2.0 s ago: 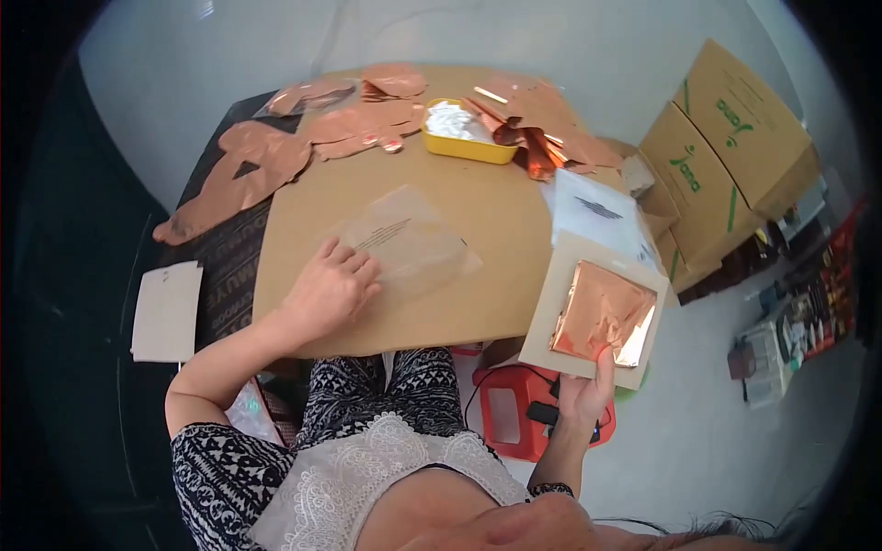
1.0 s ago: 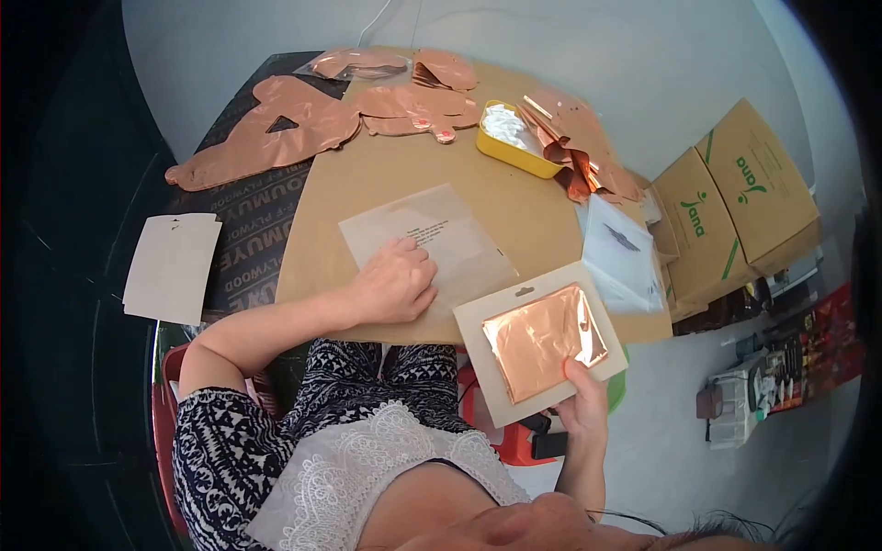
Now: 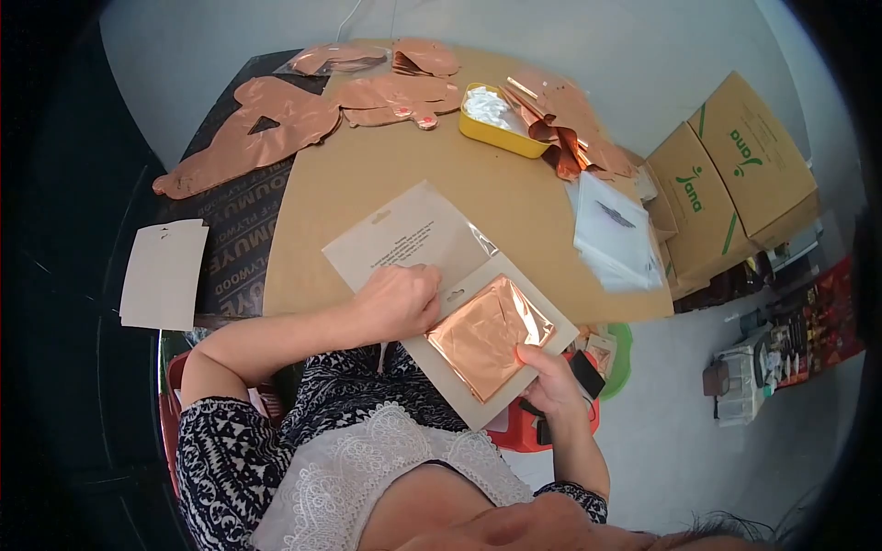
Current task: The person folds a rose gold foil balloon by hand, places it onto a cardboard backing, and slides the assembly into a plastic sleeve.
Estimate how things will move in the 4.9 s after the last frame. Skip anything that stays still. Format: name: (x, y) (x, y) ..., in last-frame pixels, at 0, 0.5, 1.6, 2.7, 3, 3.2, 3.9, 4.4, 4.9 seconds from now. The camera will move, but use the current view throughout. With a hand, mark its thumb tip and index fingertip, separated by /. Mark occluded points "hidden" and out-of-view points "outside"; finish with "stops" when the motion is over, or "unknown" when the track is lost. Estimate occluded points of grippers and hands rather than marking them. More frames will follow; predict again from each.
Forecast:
cardboard backing with folded rose gold foil balloon: (488, 336) (478, 334) (459, 322) (389, 378) (387, 390) (386, 390) (396, 328) (389, 306) (384, 304)
clear plastic sleeve with printed warning: (411, 255) (416, 259) (432, 269) (396, 329) (394, 343) (391, 353) (396, 323) (387, 302) (383, 299)
left hand: (431, 297)/(421, 291) (438, 311)/(427, 300) (399, 333)/(399, 323) (354, 352)/(365, 334) (351, 371)/(362, 360) (346, 391)/(358, 379) (350, 347)/(359, 354) (335, 346)/(327, 358) (389, 367)/(400, 331)
right hand: (522, 340)/(508, 334) (506, 342)/(488, 335) (483, 343)/(466, 333) (451, 393)/(458, 399) (432, 367)/(423, 352) (426, 382)/(419, 364) (462, 317)/(440, 320) (426, 359)/(404, 365) (410, 357)/(395, 355)

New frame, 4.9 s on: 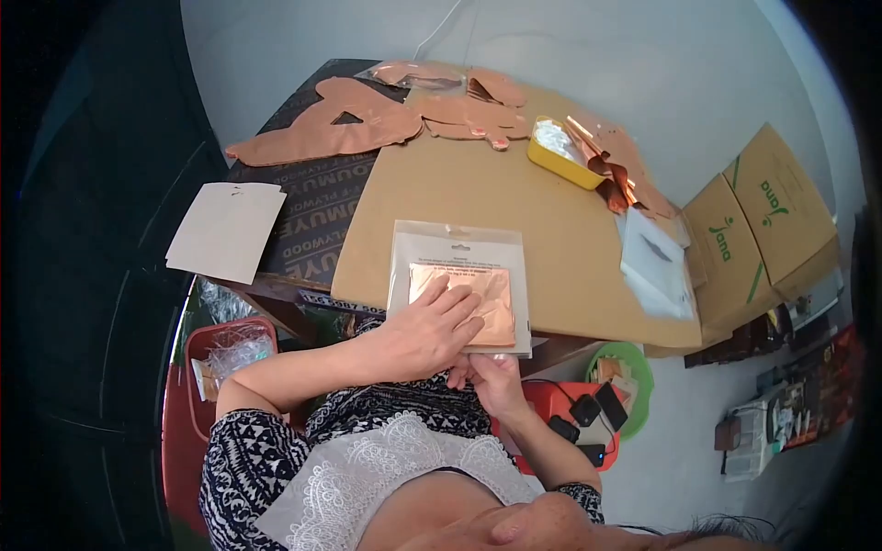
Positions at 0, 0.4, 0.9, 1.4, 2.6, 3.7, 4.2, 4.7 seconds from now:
cardboard backing with folded rose gold foil balloon: (459, 295) (461, 288) (460, 285) (463, 286) (479, 318) (485, 313) stops
clear plastic sleeve with printed warning: (459, 289) (460, 283) (458, 282) (461, 283) (477, 314) (482, 310) stops
left hand: (458, 355)/(476, 319) (463, 348)/(483, 305) (465, 349)/(482, 302) (472, 332)/(485, 302) (482, 254)/(467, 259) (487, 236)/(478, 243) (467, 254)/(458, 260) (476, 246)/(470, 254)
right hand: (473, 352)/(457, 349) (474, 347)/(456, 354) (472, 347)/(453, 356) (497, 337)/(463, 346) (524, 354)/(513, 369) (527, 345)/(513, 351) stops

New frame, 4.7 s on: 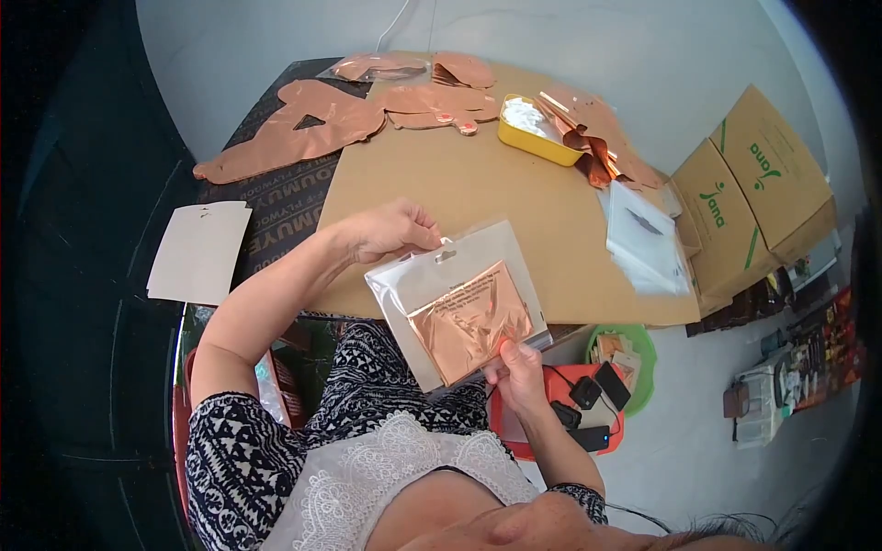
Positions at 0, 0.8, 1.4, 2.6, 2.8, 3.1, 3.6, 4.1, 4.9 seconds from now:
left hand: (443, 242)/(438, 251) (456, 245)/(434, 247) (454, 246)/(437, 246) (442, 264)/(433, 263) (457, 247)/(452, 258) (459, 257)/(450, 267) (465, 244)/(454, 253) (449, 231)/(444, 244) (426, 252)/(420, 257)

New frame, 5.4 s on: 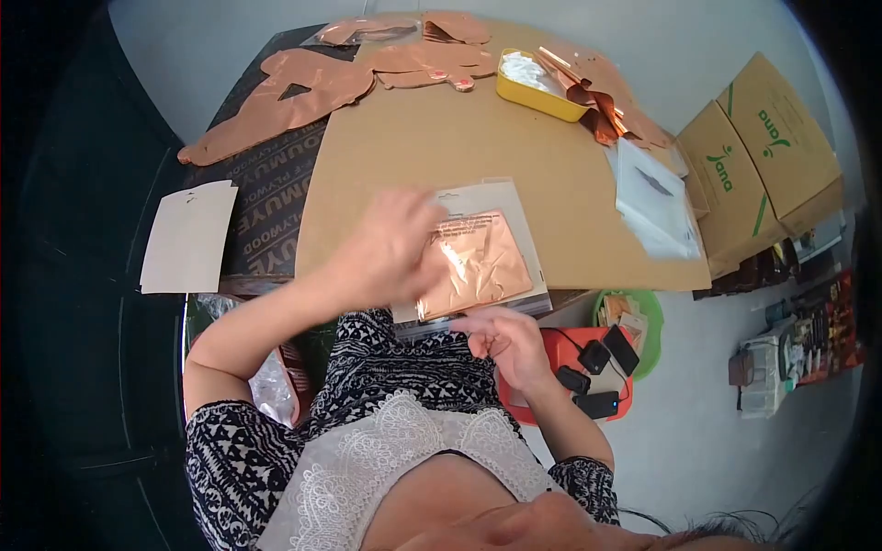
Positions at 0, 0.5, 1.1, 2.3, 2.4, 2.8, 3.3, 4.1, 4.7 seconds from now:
cardboard backing with folded rose gold foil balloon: (469, 258) (459, 256) (463, 250) (454, 253) (454, 253) (449, 257) (457, 276) (450, 294) (475, 299)
clear plastic sleeve with printed warning: (467, 258) (459, 254) (463, 250) (454, 254) (454, 255) (449, 258) (456, 277) (449, 294) (477, 299)
left hand: (434, 263)/(442, 211) (461, 315)/(486, 272) (459, 310)/(476, 270) (477, 309)/(491, 265) (476, 307)/(490, 264) (476, 310)/(489, 261) (394, 208)/(393, 197) (375, 285)/(372, 302) (380, 289)/(378, 287)
right hand: (495, 313)/(472, 321) (482, 319)/(462, 320) (476, 318)/(458, 321) (455, 324)/(446, 328) (455, 323)/(443, 324) (456, 327)/(436, 331) (518, 307)/(503, 309) (509, 324)/(494, 318) (520, 353)/(525, 348)

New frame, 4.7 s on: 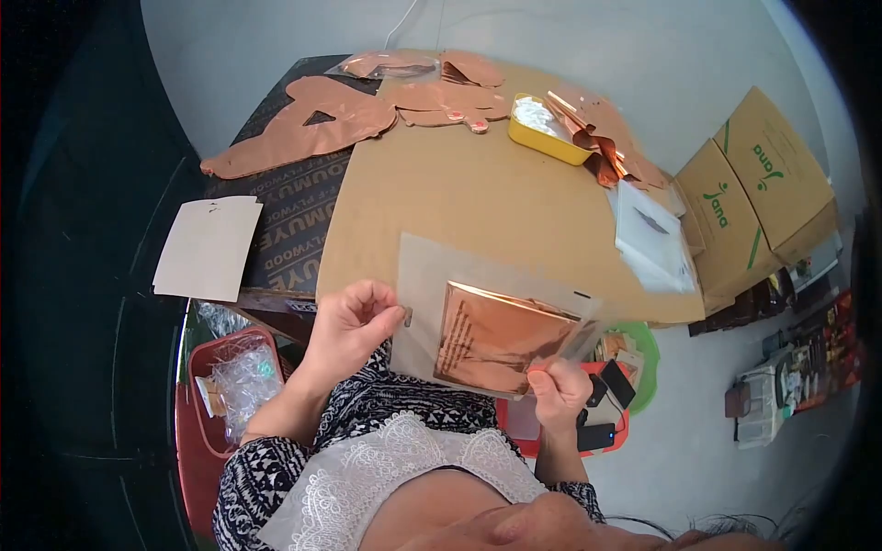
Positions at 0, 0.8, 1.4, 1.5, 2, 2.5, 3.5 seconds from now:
cardboard backing with folded rose gold foil balloon: (489, 325) (480, 340) (462, 270) (461, 270) (460, 265) (456, 265) (450, 235)
clear plastic sleeve with printed warning: (491, 325) (479, 340) (463, 274) (462, 274) (461, 268) (457, 269) (451, 241)
left hand: (403, 312)/(400, 310) (395, 371)/(410, 346) (417, 278)/(413, 242) (440, 300)/(437, 262) (476, 318)/(492, 284) (472, 312)/(487, 283) (408, 282)/(388, 224)
right hand: (528, 375)/(531, 373) (528, 358)/(510, 360) (509, 321)/(478, 331) (504, 323)/(474, 341) (489, 324)/(467, 343) (480, 329)/(463, 346) (494, 510)/(477, 536)

